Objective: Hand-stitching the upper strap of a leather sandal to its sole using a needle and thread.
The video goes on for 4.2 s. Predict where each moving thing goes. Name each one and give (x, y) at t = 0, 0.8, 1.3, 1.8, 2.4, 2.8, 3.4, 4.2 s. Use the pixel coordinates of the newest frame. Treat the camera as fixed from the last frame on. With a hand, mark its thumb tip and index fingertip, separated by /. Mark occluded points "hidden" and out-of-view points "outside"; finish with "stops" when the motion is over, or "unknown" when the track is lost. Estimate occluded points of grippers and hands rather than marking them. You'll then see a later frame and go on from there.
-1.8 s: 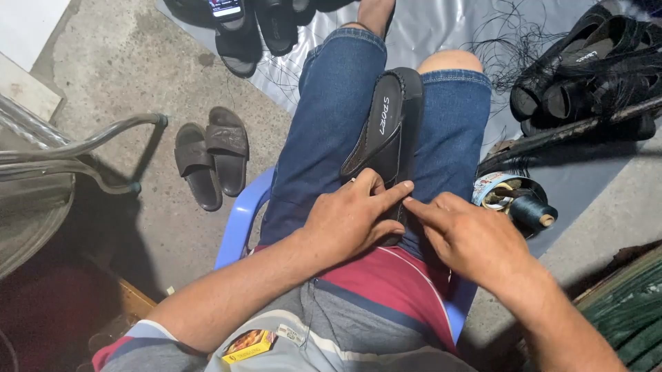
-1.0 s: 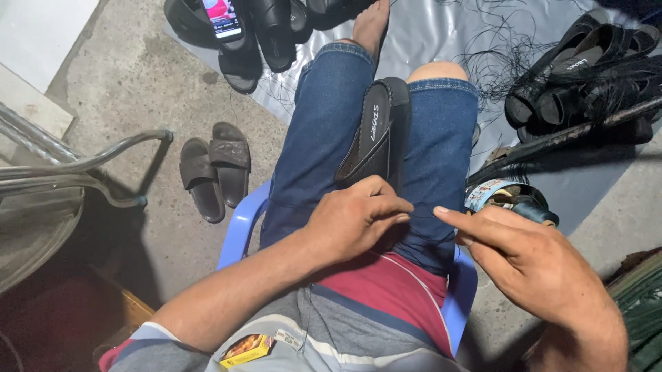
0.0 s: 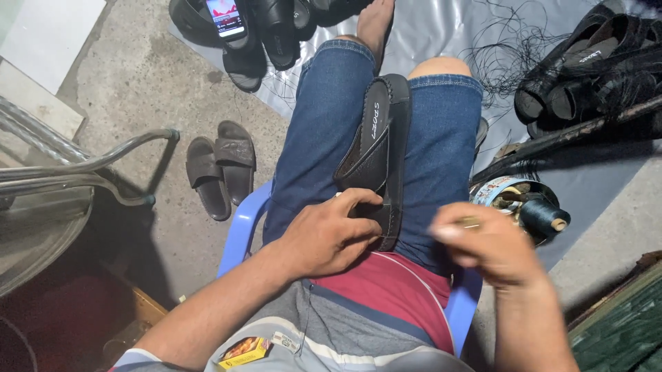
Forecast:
brass-collared stitching awl: (469, 222) (429, 210) (427, 214) (438, 208) (441, 208) (437, 190) (448, 199) (400, 205)
black stitching thread: (405, 210) (375, 203) (384, 209) (392, 207) (396, 208) (391, 205) (401, 206) hidden
left hand: (372, 239)/(378, 233) (295, 213)/(318, 224) (350, 204)/(358, 178) (335, 195)/(351, 174) (209, 149)/(200, 138) (315, 205)/(320, 173) (340, 217)/(335, 164) (368, 226)/(370, 201)
right hand: (456, 225)/(451, 222) (407, 207)/(406, 202) (401, 211)/(399, 206) (409, 210)/(408, 210) (412, 205)/(411, 210) (403, 196)/(404, 200) (417, 201)/(414, 189) (422, 223)/(396, 199)

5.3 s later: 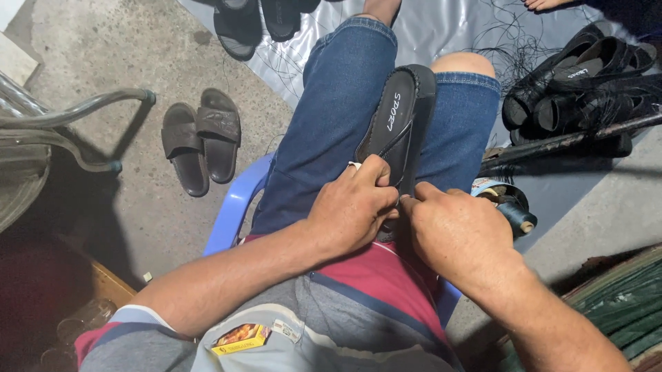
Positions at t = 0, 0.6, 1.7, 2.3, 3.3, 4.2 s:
brass-collared stitching awl: hidden (400, 200) (401, 198) hidden (449, 209) hidden
black stitching thread: hidden (380, 201) hidden hidden (413, 201) (403, 202)
left hand: (399, 210)/(385, 210) (343, 208)/(359, 200) (388, 193)/(395, 179) (380, 201)/(413, 190) (408, 203)/(410, 197) (386, 224)/(389, 216)
right hand: (425, 224)/(418, 220) (407, 220)/(403, 205) (411, 218)/(406, 200) (434, 237)/(417, 210) (422, 210)/(422, 180) (611, 210)/(610, 191)

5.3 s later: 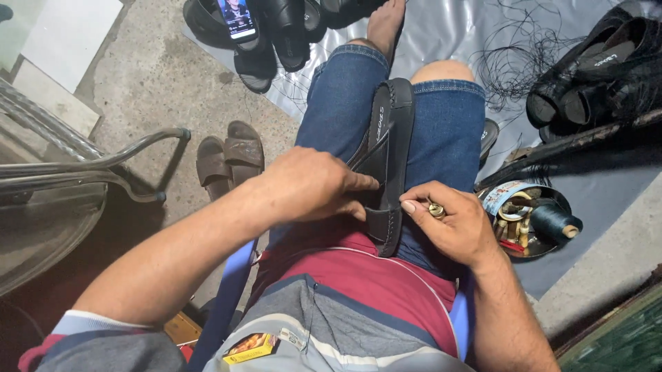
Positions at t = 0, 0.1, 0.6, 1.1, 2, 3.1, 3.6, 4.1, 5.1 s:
black leather SPORT sandal: (384, 166) (384, 166) (389, 160) (381, 163) (388, 159) stops
brass-collared stitching awl: (435, 209) (438, 210) (443, 207) (464, 207) (398, 205) (400, 205) (401, 201) (402, 203) (397, 205)
left hand: (363, 215)/(372, 187) (364, 200)/(375, 185) (355, 182)/(383, 179) (232, 162)/(230, 181) (390, 232)/(381, 191) (393, 232)/(386, 191) (397, 228)/(387, 191) (394, 229)/(385, 190) (383, 225)/(380, 188)
right hand: (406, 203)/(402, 198) (407, 202)/(403, 198) (408, 199)/(404, 194) (438, 207)/(435, 203) (425, 212)/(399, 202) (426, 216)/(403, 200) (424, 210)/(405, 201) (430, 215)/(404, 200) (411, 214)/(403, 202)

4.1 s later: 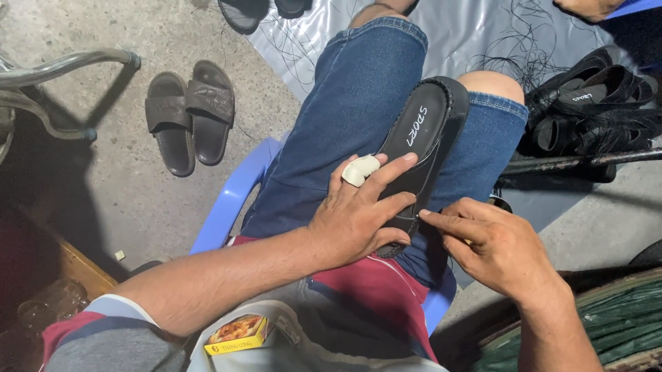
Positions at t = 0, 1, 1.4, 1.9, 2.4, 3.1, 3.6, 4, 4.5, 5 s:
brass-collared stitching awl: (419, 216) (415, 219) (416, 217) hidden hidden (484, 258) (474, 251) (443, 242) (447, 239) (450, 236)
black stitching thread: hidden hidden hidden hidden hidden (441, 232) (427, 231) (418, 230) (433, 225) (387, 207)
left hand: (407, 243)/(408, 202) (401, 240)/(407, 201) (345, 229)/(354, 219) (416, 236)/(432, 230) (397, 207)/(416, 207) (417, 217)/(438, 204) (423, 239)/(422, 230) (405, 247)/(413, 243) (397, 243)/(410, 242) (387, 250)/(396, 236)
right hand: (446, 234)/(422, 214) (429, 232)/(421, 217) (430, 238)/(423, 215) (437, 232)/(424, 221) (426, 238)/(421, 222) (490, 261)/(469, 224) (443, 242)/(436, 227) (431, 246)/(429, 232) (461, 231)/(453, 221) (628, 265)/(624, 259)

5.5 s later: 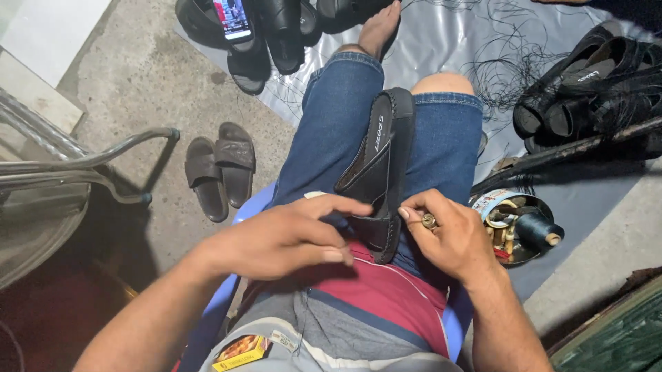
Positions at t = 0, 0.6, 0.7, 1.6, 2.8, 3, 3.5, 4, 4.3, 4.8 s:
black leather SPORT sandal: (380, 174) (381, 174) (382, 174) (376, 185) (390, 186) (383, 184) (379, 173) (381, 173) (380, 177) (381, 170)
brass-collared stitching awl: (428, 220) (435, 224) (437, 224) (475, 145) (407, 113) (415, 132) (435, 184) (430, 194) (425, 185) (418, 172)
left hand: (341, 255)/(351, 264) (372, 218)/(377, 201) (367, 214)/(379, 200) (32, 173)/(30, 183) (368, 195)/(367, 178) (362, 219)/(370, 181) (360, 236)/(368, 228) (385, 239)/(374, 204) (379, 235)/(376, 210) (380, 221)/(380, 205)
right hand: (403, 211)/(404, 208) (405, 214)/(403, 211) (405, 213)/(402, 211) (441, 138)/(438, 123) (384, 119)/(398, 95) (376, 113)/(392, 87) (408, 189)/(402, 161) (415, 201)/(399, 180) (379, 197)/(366, 143) (398, 188)/(386, 144)

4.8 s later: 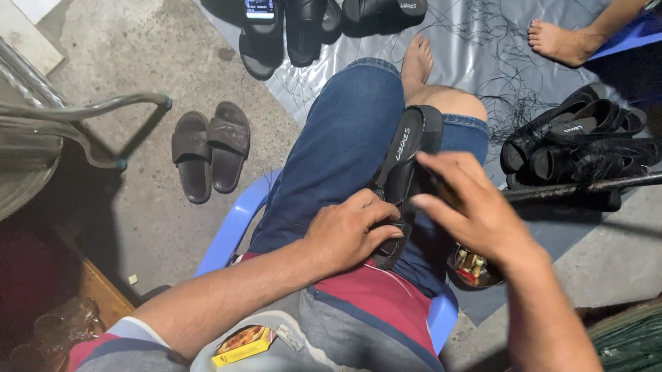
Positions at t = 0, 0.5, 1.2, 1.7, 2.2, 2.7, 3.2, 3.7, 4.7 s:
brass-collared stitching awl: (445, 191) (410, 213) (410, 216) (410, 216) hidden hidden hidden hidden (405, 216)
left hand: (395, 232)/(397, 216) (395, 231)/(396, 210) (392, 233)/(397, 202) (393, 232)/(399, 201) (401, 234)/(406, 206) (399, 234)/(405, 205) (399, 235)/(404, 205) (398, 234)/(403, 204) (377, 234)/(368, 230)
right hand: (421, 204)/(417, 158) (431, 225)/(409, 212) (434, 227)/(407, 211) (437, 226)/(409, 211) (437, 246)/(418, 214) (427, 225)/(410, 213) (438, 234)/(414, 214) (433, 230)/(412, 215) (424, 227)/(414, 218)

